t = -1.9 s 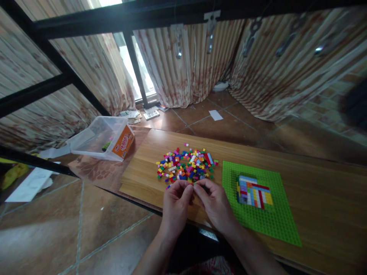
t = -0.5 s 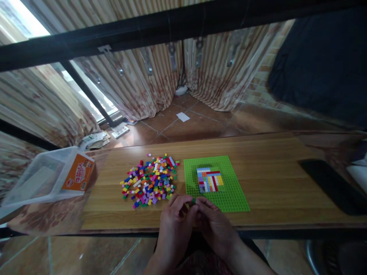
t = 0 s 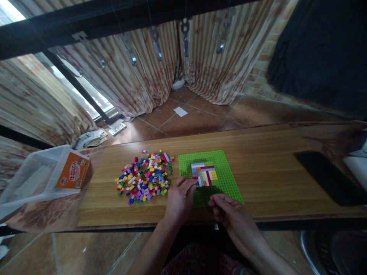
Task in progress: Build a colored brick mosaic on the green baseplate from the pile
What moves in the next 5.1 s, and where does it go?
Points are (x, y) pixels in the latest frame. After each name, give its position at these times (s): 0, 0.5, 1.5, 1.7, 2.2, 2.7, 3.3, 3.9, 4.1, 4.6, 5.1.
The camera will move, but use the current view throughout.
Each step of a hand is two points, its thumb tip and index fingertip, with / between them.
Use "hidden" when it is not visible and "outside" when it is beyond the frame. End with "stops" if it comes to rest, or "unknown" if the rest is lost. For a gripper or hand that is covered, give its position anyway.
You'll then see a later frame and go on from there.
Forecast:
small green brick: (211, 199) (217, 183) (228, 181) (228, 179) (217, 185) (197, 185) (199, 186) (199, 182) (200, 182) (198, 190) (198, 190)
small green brick: (197, 183) (197, 184) (197, 182) (196, 182) (196, 182) hidden hidden hidden hidden (195, 191) (195, 191)
left hand: (195, 185)/(200, 184) (194, 184)/(198, 184) (196, 180)/(195, 179) (196, 179)/(194, 176) (196, 179)/(194, 177) (191, 188)/(193, 189) (194, 186)/(197, 191) (195, 184)/(197, 188) (195, 184)/(197, 187) (188, 194)/(194, 194) (185, 197)/(189, 196)
right hand: (215, 196)/(212, 201) (219, 181)/(218, 187) (226, 181)/(222, 175) (226, 180)/(222, 176) (216, 189)/(215, 187) (199, 189)/(195, 189) (201, 185)/(200, 184) (203, 181)/(208, 168) (203, 180)/(207, 166) (216, 180)/(214, 170) (183, 170)/(192, 154)

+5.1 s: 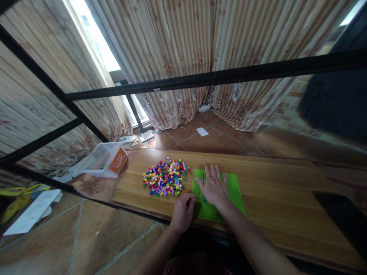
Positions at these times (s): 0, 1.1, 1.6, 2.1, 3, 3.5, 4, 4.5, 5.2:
long red brick: hidden hidden (191, 189) (200, 227) (216, 210) (214, 192) (207, 187) stops
long light blue brick: hidden hidden (187, 187) (196, 229) (195, 216) (189, 206) (176, 188) (171, 181) (171, 181)
left hand: (194, 200)/(197, 201) (192, 207)/(197, 208) (186, 192)/(190, 195) (204, 239)/(202, 243) (196, 220)/(198, 205) (192, 213)/(192, 199) (176, 192)/(177, 182) (169, 185)/(170, 176) (169, 185)/(170, 178)
right hand: (196, 179)/(206, 168) (181, 166)/(182, 166) (188, 182)/(185, 180) (197, 233)/(199, 239) (215, 213)/(214, 201) (213, 193)/(211, 184) (207, 187)/(204, 181) (204, 187)/(203, 182) (204, 188)/(203, 185)

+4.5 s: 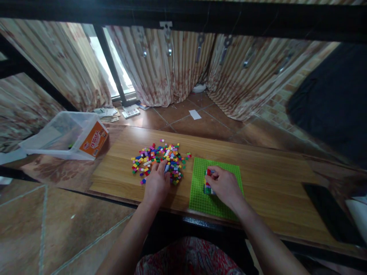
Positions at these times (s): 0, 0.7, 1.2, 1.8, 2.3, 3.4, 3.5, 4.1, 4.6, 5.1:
left hand: (167, 172)/(167, 162) (166, 172)/(167, 164) (173, 173)/(174, 163) (210, 182)/(209, 175) (207, 181)/(210, 177) (209, 179)/(206, 170) (208, 179)/(207, 170) (208, 180)/(211, 183) (170, 176)/(168, 174) (163, 173)/(163, 174)
right hand: (208, 176)/(206, 171) (207, 177)/(206, 173) (206, 177)/(203, 171) (209, 169)/(204, 170) (208, 169)/(205, 171) (226, 168)/(222, 165) (226, 175)/(223, 171) (222, 176)/(219, 170) stops

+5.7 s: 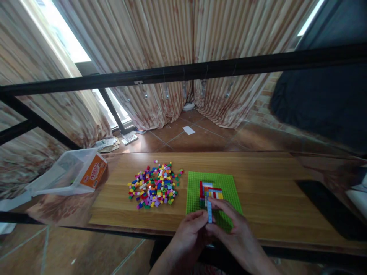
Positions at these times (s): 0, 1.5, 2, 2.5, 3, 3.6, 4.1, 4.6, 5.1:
long light blue brick: (210, 212) (208, 186) (206, 185) hidden hidden hidden (209, 186) stops
left hand: (208, 213)/(212, 220) (206, 183)/(204, 185) (202, 185)/(204, 184) (213, 178)/(212, 177) (215, 181)/(211, 178) (215, 180)/(212, 176) (118, 182)/(122, 178) (119, 188)/(121, 183) (119, 188)/(122, 183)
right hand: (209, 222)/(207, 200) (202, 195)/(200, 183) (202, 194)/(201, 183) (219, 188)/(214, 179) (218, 184)/(214, 181) (217, 185)/(213, 182) (218, 183)/(214, 181) (162, 166)/(160, 165) (153, 162)/(152, 163)

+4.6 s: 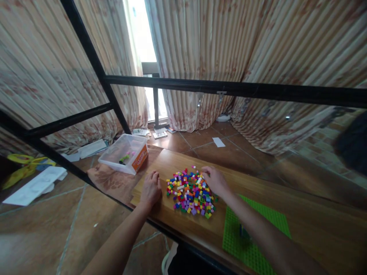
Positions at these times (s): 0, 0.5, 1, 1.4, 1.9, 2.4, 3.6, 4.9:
small pale pink brick: (194, 167) (193, 165) (209, 199) (205, 197) hidden hidden hidden hidden
white brick: hidden hidden (199, 181) (199, 181) (199, 181) (197, 182) (259, 214) (256, 209)
right hand: (204, 172)/(201, 171) (194, 165)/(192, 166) (211, 200)/(207, 200) (207, 201)/(203, 198) (204, 183)/(201, 182) (199, 182)/(200, 184) (263, 212)/(260, 207) (258, 211)/(252, 208)

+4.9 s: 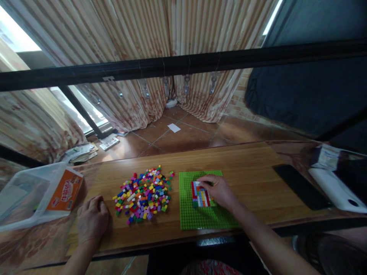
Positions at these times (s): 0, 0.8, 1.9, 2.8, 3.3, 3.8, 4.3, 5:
white brick: (198, 183) (196, 186) (198, 192) (198, 192) hidden hidden hidden hidden
long cream brick: (131, 197) (131, 197) (130, 200) (185, 208) (200, 190) stops
right hand: (201, 183)/(196, 183) (196, 183)/(195, 186) (130, 200)/(131, 205) (185, 210)/(183, 209) (201, 190)/(201, 190) (200, 189)/(198, 191) (200, 187)/(200, 184) (197, 184)/(196, 187)

